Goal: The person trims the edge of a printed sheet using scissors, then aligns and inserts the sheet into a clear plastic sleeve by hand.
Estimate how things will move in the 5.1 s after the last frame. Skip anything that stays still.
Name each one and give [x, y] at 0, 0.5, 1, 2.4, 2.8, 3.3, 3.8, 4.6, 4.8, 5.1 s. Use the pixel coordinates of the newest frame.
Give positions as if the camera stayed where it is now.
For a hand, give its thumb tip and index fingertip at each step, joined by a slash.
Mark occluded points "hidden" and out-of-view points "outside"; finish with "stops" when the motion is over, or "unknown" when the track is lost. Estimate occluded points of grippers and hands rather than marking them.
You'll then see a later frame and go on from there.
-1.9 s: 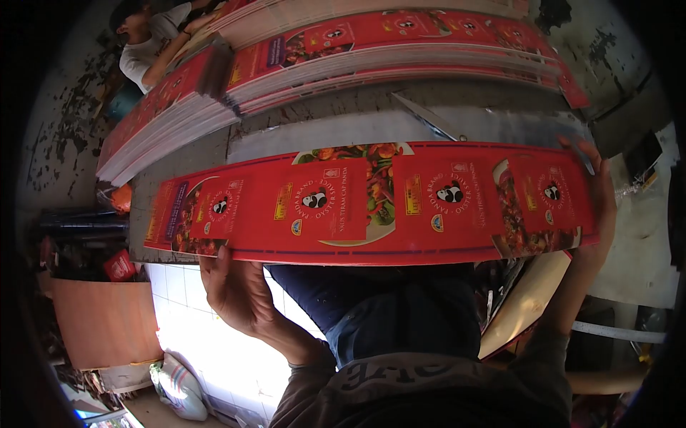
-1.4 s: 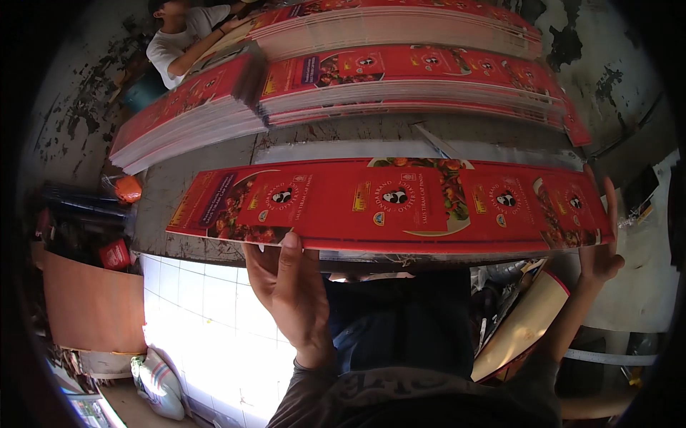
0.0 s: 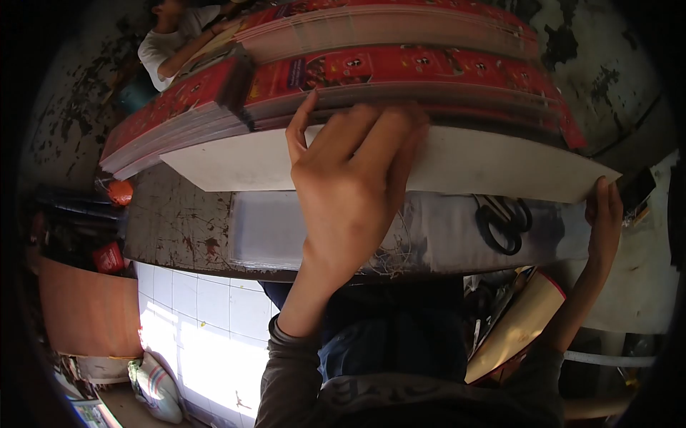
red printed cardboard sheet: [423, 158] [389, 144] [385, 126] [392, 149] [392, 149] [392, 149] [392, 143] [380, 129] [421, 171] [428, 202]
black-handled scissors: [495, 212] [495, 212] [495, 212] [495, 212] [495, 212] [495, 212] [482, 175] [460, 150] [456, 145] [450, 139]
left hand: [409, 132]/[407, 128] [371, 216]/[349, 193] [401, 272]/[362, 191] [382, 312]/[357, 240] [418, 328]/[423, 258] [330, 294]/[345, 217] [269, 154]/[275, 138] [244, 76]/[250, 73] [309, 102]/[313, 102] [342, 138]/[346, 132]
right hand: [600, 177]/[592, 183] [591, 166]/[588, 161] [592, 159]/[594, 149] [420, 383]/[384, 337] [445, 336]/[429, 270] [473, 249]/[489, 186] [489, 234]/[493, 181] [519, 129]/[521, 103] [516, 108]/[531, 89] [507, 158]/[519, 147]

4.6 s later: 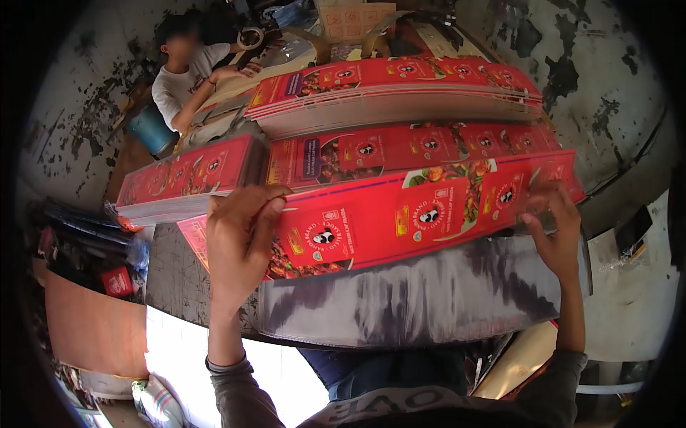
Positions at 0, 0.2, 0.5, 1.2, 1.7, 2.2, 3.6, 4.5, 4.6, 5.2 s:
red printed cardboard sheet: [391, 217] [426, 254] [431, 274] [432, 273] [431, 266] [427, 244] [395, 256] [389, 205] [387, 202] [378, 211]
black-handled scissors: [463, 239] [459, 231] [454, 220] [454, 220] [454, 220] hidden hidden hidden hidden hidden
left hand: [274, 201]/[279, 195] [333, 222]/[336, 217] [360, 242]/[363, 233] [270, 265]/[275, 246] [292, 267]/[280, 241] [352, 299]/[349, 283] [426, 296]/[437, 299] [405, 293]/[394, 265] [405, 294]/[394, 257] [398, 285]/[392, 263]
right hand: [513, 228]/[519, 201] [513, 213]/[529, 195] [501, 246]/[514, 233] [497, 230]/[502, 218] [487, 236]/[498, 222] [491, 221]/[507, 207] [478, 219]/[488, 228] [482, 184]/[486, 191] [479, 183]/[485, 190] [464, 195]/[478, 192]

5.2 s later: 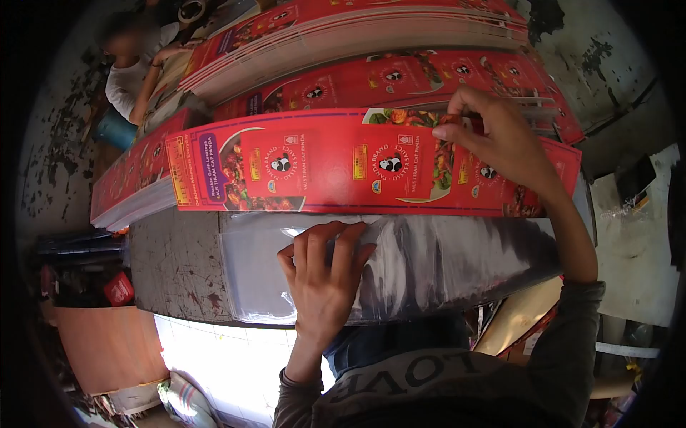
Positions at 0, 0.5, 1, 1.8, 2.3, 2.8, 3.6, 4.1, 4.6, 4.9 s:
red printed cardboard sheet: [343, 162] [307, 144] [273, 194] [394, 184] [400, 184] [399, 187] [397, 191] [392, 204] [388, 212] [388, 216]
clear plastic sleeve: [402, 264] [393, 255] [380, 269] [378, 271] [377, 272] [379, 270] [381, 271] [384, 271] [387, 269] [395, 270]
left hand: [369, 250]/[356, 226] [361, 263]/[364, 253] [308, 260]/[284, 251] [225, 241]/[209, 225] [221, 244]/[210, 226] [219, 243]/[212, 230] [221, 244]/[212, 230] [220, 244]/[209, 228] [220, 240]/[200, 220] [270, 244]/[249, 197]
right hand: [438, 131]/[457, 126] [401, 89]/[431, 76] [359, 157]/[387, 144] [474, 161]/[486, 139] [482, 164]/[488, 139] [480, 164]/[484, 142] [471, 168]/[476, 150] [465, 180]/[466, 156] [514, 192]/[518, 143] [546, 215]/[561, 163]

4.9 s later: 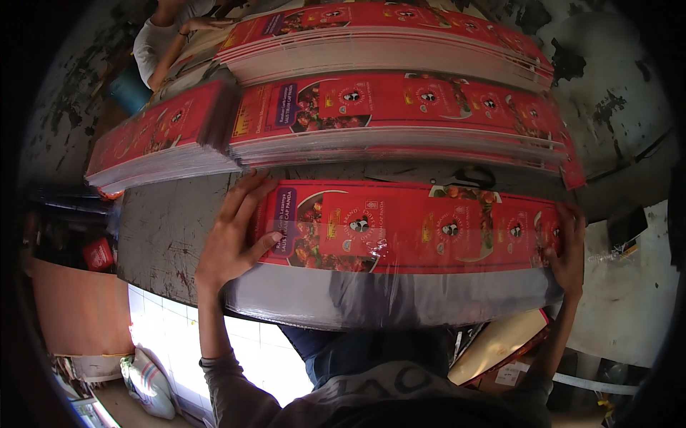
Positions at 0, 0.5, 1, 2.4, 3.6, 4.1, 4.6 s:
red printed cardboard sheet: [405, 227] [405, 229] [402, 234] [401, 269] [400, 273] [402, 283] [402, 283]
left hand: [283, 236]/[269, 184] [279, 240]/[267, 190] [281, 234]/[259, 193] [271, 244]/[257, 213] [259, 230]/[247, 226] stops
right hand: [544, 248]/[563, 203] [545, 238]/[563, 201] [547, 234]/[567, 207] [551, 246]/[571, 229] [560, 238]/[569, 236] [561, 235]/[569, 235] [570, 233]/[573, 236]

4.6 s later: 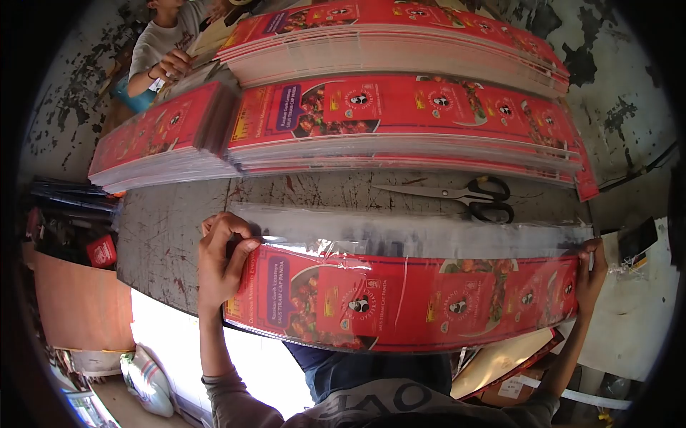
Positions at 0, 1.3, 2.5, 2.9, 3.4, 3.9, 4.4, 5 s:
red printed cardboard sheet: [409, 303] [406, 105] [405, 98] stops
clear plastic sleeve: [409, 303] [406, 105] [405, 98] stops
red printed cardboard sheet: [386, 12] [386, 12] [386, 12] [396, 16] [396, 17] [411, 29] [432, 189] [436, 189]
left hand: [255, 239]/[244, 238] [296, 153]/[295, 110] [298, 150]/[296, 108] [300, 150]/[297, 109] [296, 150]/[296, 108] [184, 116]/[201, 95] [202, 151]/[237, 117] [151, 172]/[236, 117]
right hand: [584, 250]/[586, 252] [514, 122]/[513, 106] [472, 46]/[486, 35] [486, 47]/[485, 23] [484, 51]/[485, 28] [528, 87]/[500, 52] [495, 225]/[501, 151] [499, 211]/[515, 153]

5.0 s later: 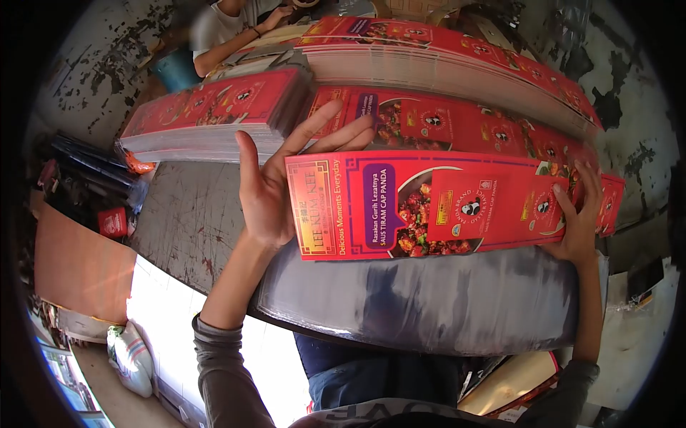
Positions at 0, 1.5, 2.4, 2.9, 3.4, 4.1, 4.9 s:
red printed cardboard sheet: [495, 203] [498, 183] [496, 184] [499, 186] [498, 186] [494, 193] [492, 193]
left hand: [229, 130]/[331, 102] [260, 136]/[334, 121] [266, 137]/[332, 125] [260, 141]/[335, 132] [263, 144]/[335, 132] [333, 176]/[333, 147] [329, 181]/[331, 161]

